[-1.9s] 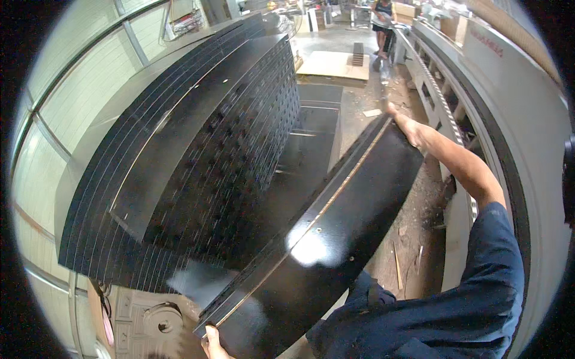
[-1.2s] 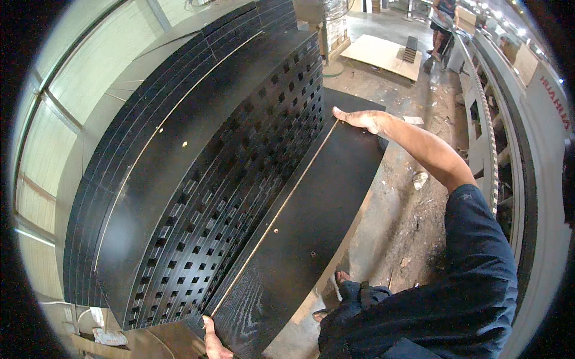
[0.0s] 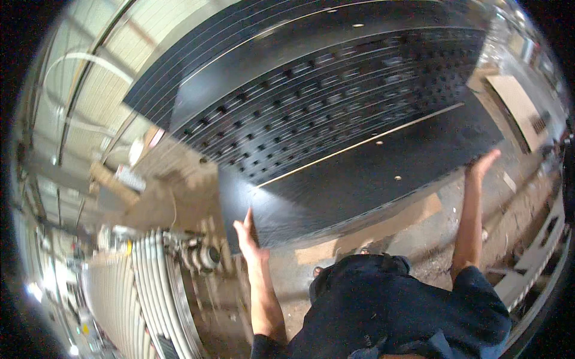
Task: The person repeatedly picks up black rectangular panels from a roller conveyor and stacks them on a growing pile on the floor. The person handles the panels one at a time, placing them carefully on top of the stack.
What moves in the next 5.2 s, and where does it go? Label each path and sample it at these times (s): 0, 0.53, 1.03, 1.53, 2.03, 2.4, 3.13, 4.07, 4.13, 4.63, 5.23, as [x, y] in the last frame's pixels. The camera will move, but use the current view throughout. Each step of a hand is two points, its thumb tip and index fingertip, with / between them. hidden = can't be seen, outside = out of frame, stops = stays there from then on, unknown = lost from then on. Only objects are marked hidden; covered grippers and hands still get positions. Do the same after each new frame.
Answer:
bundle of black grooved panels: [377, 166] [380, 165] [373, 159] [368, 157] [369, 160] [376, 165] stops
black grooved panel: [167, 346] [167, 346] [167, 346] [167, 346] [167, 346] [167, 346] [167, 346] outside outside [145, 355] [150, 327]
left hand: [231, 222]/[249, 207] [239, 198]/[253, 195] [230, 248]/[243, 219] [241, 254]/[247, 223] [244, 243]/[250, 222] [267, 239]/[258, 228] [229, 282]/[224, 276] [203, 329]/[208, 331] [200, 328]/[205, 330] [193, 322]/[197, 320] [216, 344]/[218, 342]
right hand: [498, 151]/[483, 135] [493, 150]/[479, 130] [482, 157]/[471, 137] [477, 157]/[473, 148] [474, 158]/[471, 150] [463, 169]/[465, 159] [285, 278]/[290, 279] [178, 340]/[173, 344] [177, 339]/[172, 343] [181, 317]/[173, 317] [206, 326]/[204, 326]

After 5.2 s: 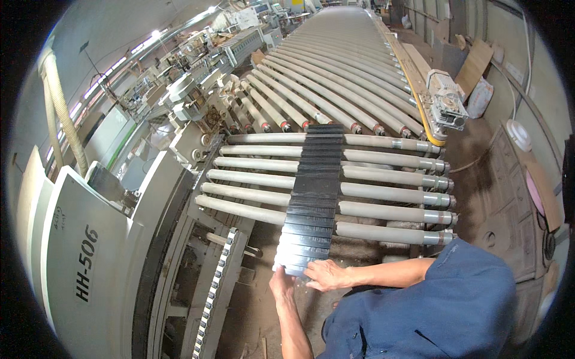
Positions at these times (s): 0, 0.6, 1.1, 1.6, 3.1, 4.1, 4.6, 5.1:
black grooved panel: [317, 191] [333, 181] [340, 165] [324, 184] [340, 184] stops
left hand: [282, 267]/[285, 265] [313, 251]/[317, 253] [320, 239]/[322, 244] [328, 242]/[334, 246] [330, 308]/[324, 309] [335, 310]/[333, 309] [335, 318]/[340, 317] [337, 318]/[338, 317]
right hand: [309, 286]/[311, 276] [333, 262]/[336, 255] [339, 242]/[341, 241] [334, 228]/[333, 226] [306, 237]/[303, 233] [311, 225]/[304, 224] stops

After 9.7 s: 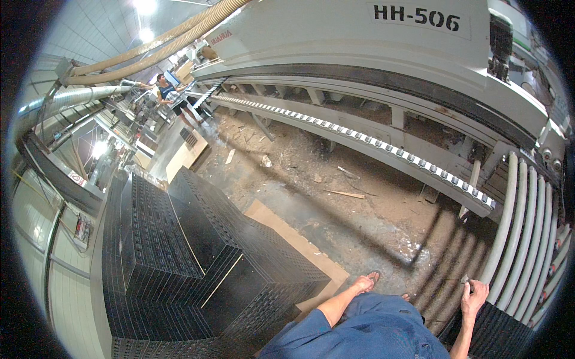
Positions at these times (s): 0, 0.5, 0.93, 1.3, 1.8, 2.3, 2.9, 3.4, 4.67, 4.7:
left hand: [374, 284]/[377, 280] [373, 283]/[375, 284] [373, 283]/[377, 279] [373, 283]/[377, 279] [374, 282]/[373, 286] [378, 290]/[377, 289] [391, 301]/[391, 300] [393, 303]/[392, 302] [374, 283]/[375, 282] [373, 283]/[375, 283]

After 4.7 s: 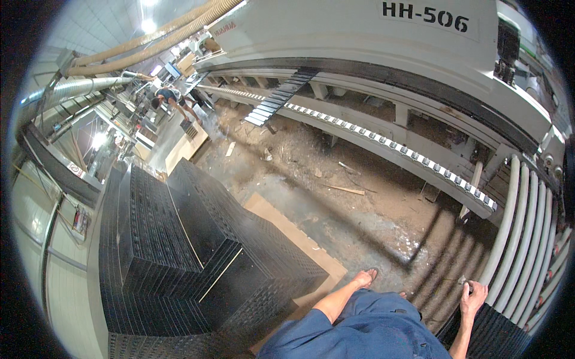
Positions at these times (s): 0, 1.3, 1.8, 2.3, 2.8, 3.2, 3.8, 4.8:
black grooved panel: [279, 96] [279, 96] [279, 96] [381, 130] [417, 149] [448, 162] [485, 186] [527, 218]
left hand: [372, 280]/[373, 280] [343, 192]/[340, 184] [358, 172]/[344, 148] [377, 191]/[378, 168] [396, 207]/[408, 186] [419, 218]/[435, 203] [421, 244]/[427, 229] [370, 263]/[369, 263]
right hand: [467, 286]/[470, 285] [467, 292]/[479, 284] [463, 315]/[481, 315] [461, 322]/[478, 323] [479, 319]/[498, 315] [477, 323]/[495, 319] [476, 268]/[497, 258] [496, 274]/[516, 249]

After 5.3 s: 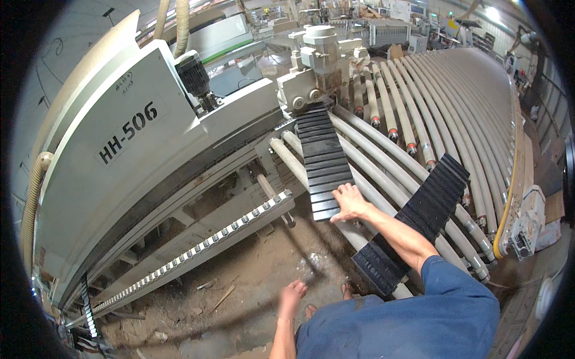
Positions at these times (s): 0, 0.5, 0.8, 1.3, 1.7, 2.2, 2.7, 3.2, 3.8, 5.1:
black grooved panel: [422, 220] [422, 220] [422, 220] [422, 220] [418, 223] [413, 226] [415, 222] [418, 223] stops
black grooved panel: [323, 162] [328, 200] [349, 205] [399, 216] [428, 222] [429, 220] [429, 215] [426, 216] stops
left hand: [301, 285]/[300, 281] [306, 271]/[303, 262] [322, 281]/[319, 265] [322, 285]/[334, 259] [350, 284]/[365, 259] [352, 280]/[367, 255] [356, 274]/[367, 250] [359, 275]/[366, 249] [363, 268]/[355, 247] [298, 327]/[297, 331]
right hand: [334, 220]/[336, 193] [311, 241]/[314, 224] [352, 179]/[356, 177] [406, 216]/[402, 211] [433, 224]/[430, 218] [428, 233]/[442, 230] [429, 229]/[442, 227] [432, 230]/[445, 227] [432, 232]/[444, 226] [280, 244]/[278, 223]

